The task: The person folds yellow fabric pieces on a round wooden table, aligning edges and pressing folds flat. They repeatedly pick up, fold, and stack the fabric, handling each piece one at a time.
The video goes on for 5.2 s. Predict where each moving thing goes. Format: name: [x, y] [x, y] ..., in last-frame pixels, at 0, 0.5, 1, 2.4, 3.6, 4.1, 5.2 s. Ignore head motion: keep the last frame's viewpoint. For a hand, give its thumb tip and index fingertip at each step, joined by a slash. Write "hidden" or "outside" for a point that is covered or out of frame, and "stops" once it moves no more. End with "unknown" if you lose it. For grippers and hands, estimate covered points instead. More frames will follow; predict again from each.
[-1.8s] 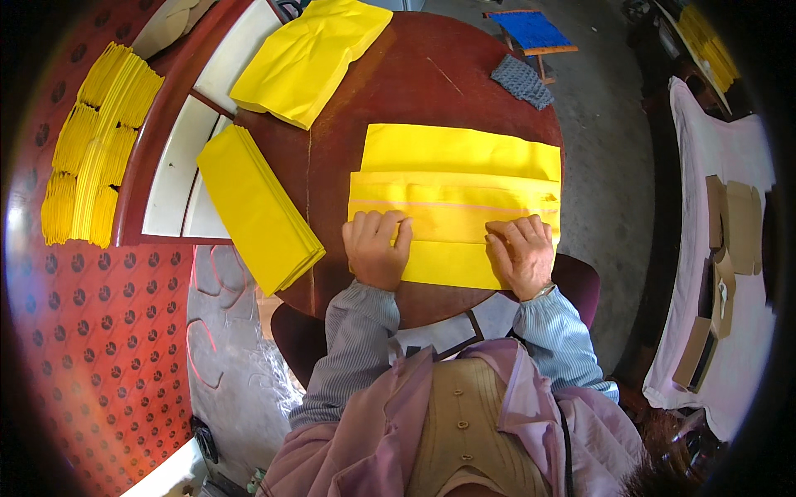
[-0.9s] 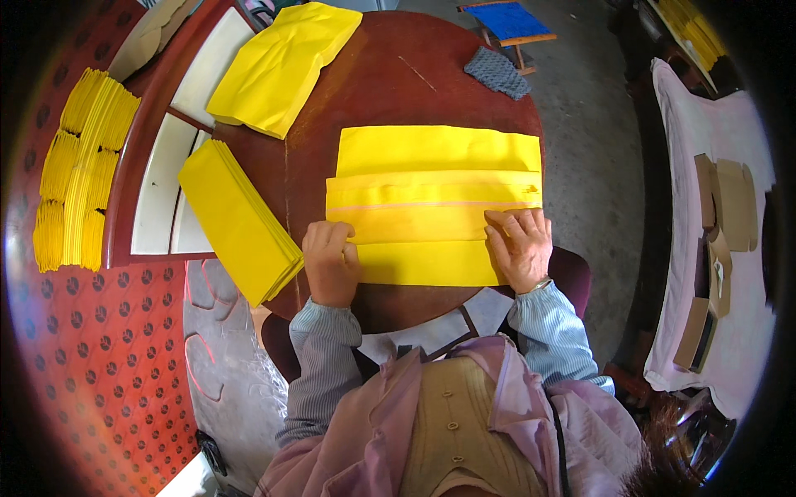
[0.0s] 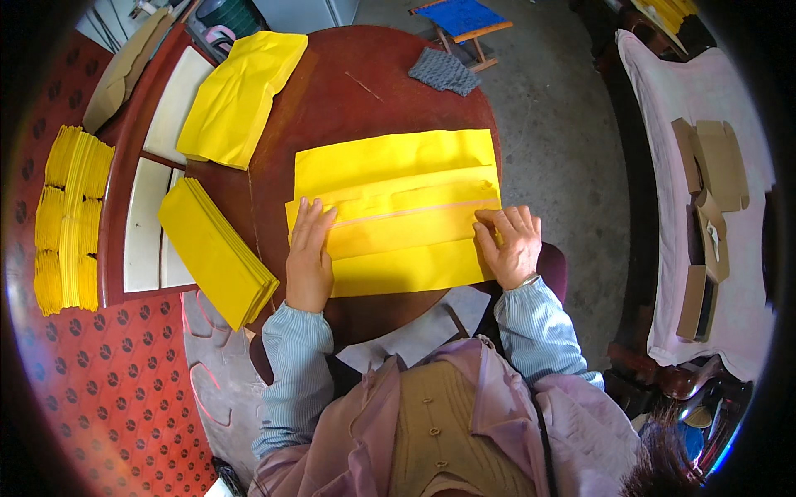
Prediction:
folded yellow fabric with pink stripe: [396, 214] [400, 212] [398, 209] [390, 215] [391, 225] [317, 278] [203, 255]
left hand: [327, 243]/[326, 213] [368, 224]/[332, 190] [371, 228]/[332, 193] [384, 214]/[348, 177] [363, 248]/[364, 244] [295, 255]/[281, 234] [199, 226]/[172, 221]
right hand: [482, 225]/[485, 214] [481, 219]/[484, 200] [479, 213]/[492, 184] [425, 227]/[449, 174] [472, 174]/[475, 169] [436, 296]/[416, 269] [265, 266]/[263, 256]

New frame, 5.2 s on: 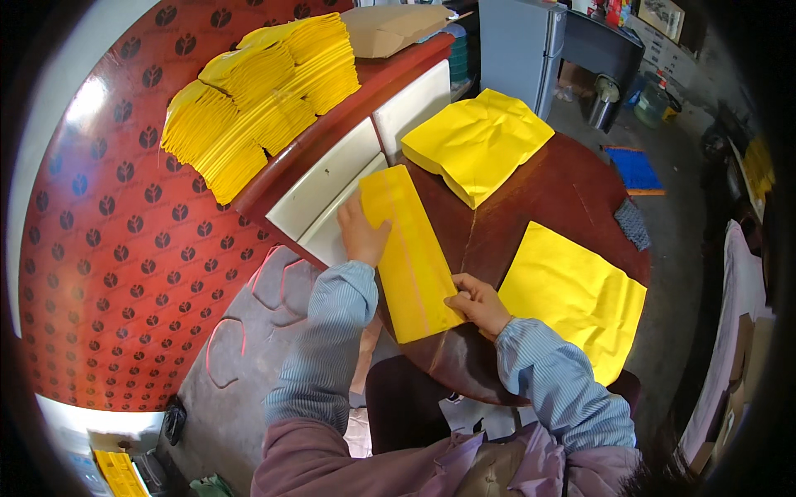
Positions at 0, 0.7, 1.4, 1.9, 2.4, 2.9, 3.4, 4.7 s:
left hand: [387, 221]/[361, 196] [428, 227]/[405, 194] [431, 231]/[409, 197] [458, 289]/[462, 265] [525, 420]/[530, 415] [495, 445]/[499, 445] [515, 439]/[523, 437] [532, 315]/[527, 288]
right hand: [447, 298]/[443, 288] [462, 289]/[471, 285] [422, 186]/[423, 162] [590, 329]/[589, 328] [547, 429]/[548, 426] [500, 464]/[502, 460] [506, 449]/[504, 442] [611, 345]/[607, 351]

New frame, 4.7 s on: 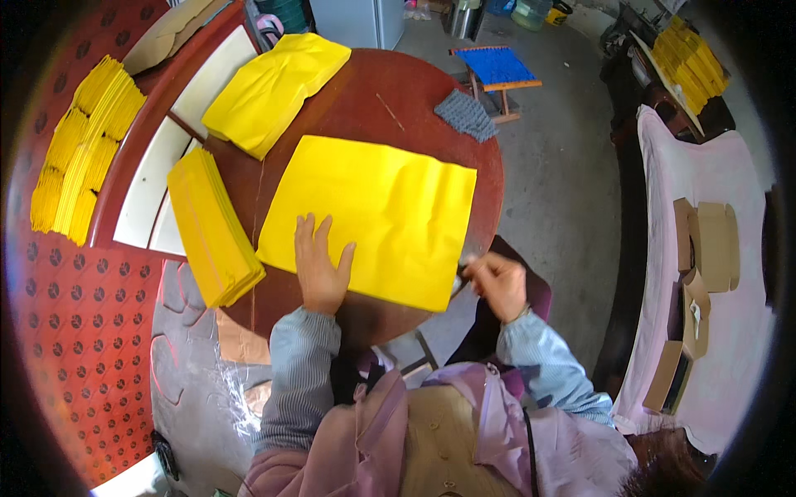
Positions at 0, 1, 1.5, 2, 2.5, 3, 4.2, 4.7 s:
left hand: [347, 247]/[328, 220] [356, 245]/[339, 221] outside [414, 319]/[419, 315] [400, 274]/[407, 269] [391, 285]/[404, 279] [393, 285]/[408, 276] [410, 289]/[411, 279]
right hand: [466, 259]/[467, 266] [496, 224]/[491, 211] [471, 302]/[470, 292] [464, 286]/[458, 273] [447, 296]/[441, 287] [447, 291]/[435, 282] [443, 290]/[438, 281] [439, 286]/[443, 276]

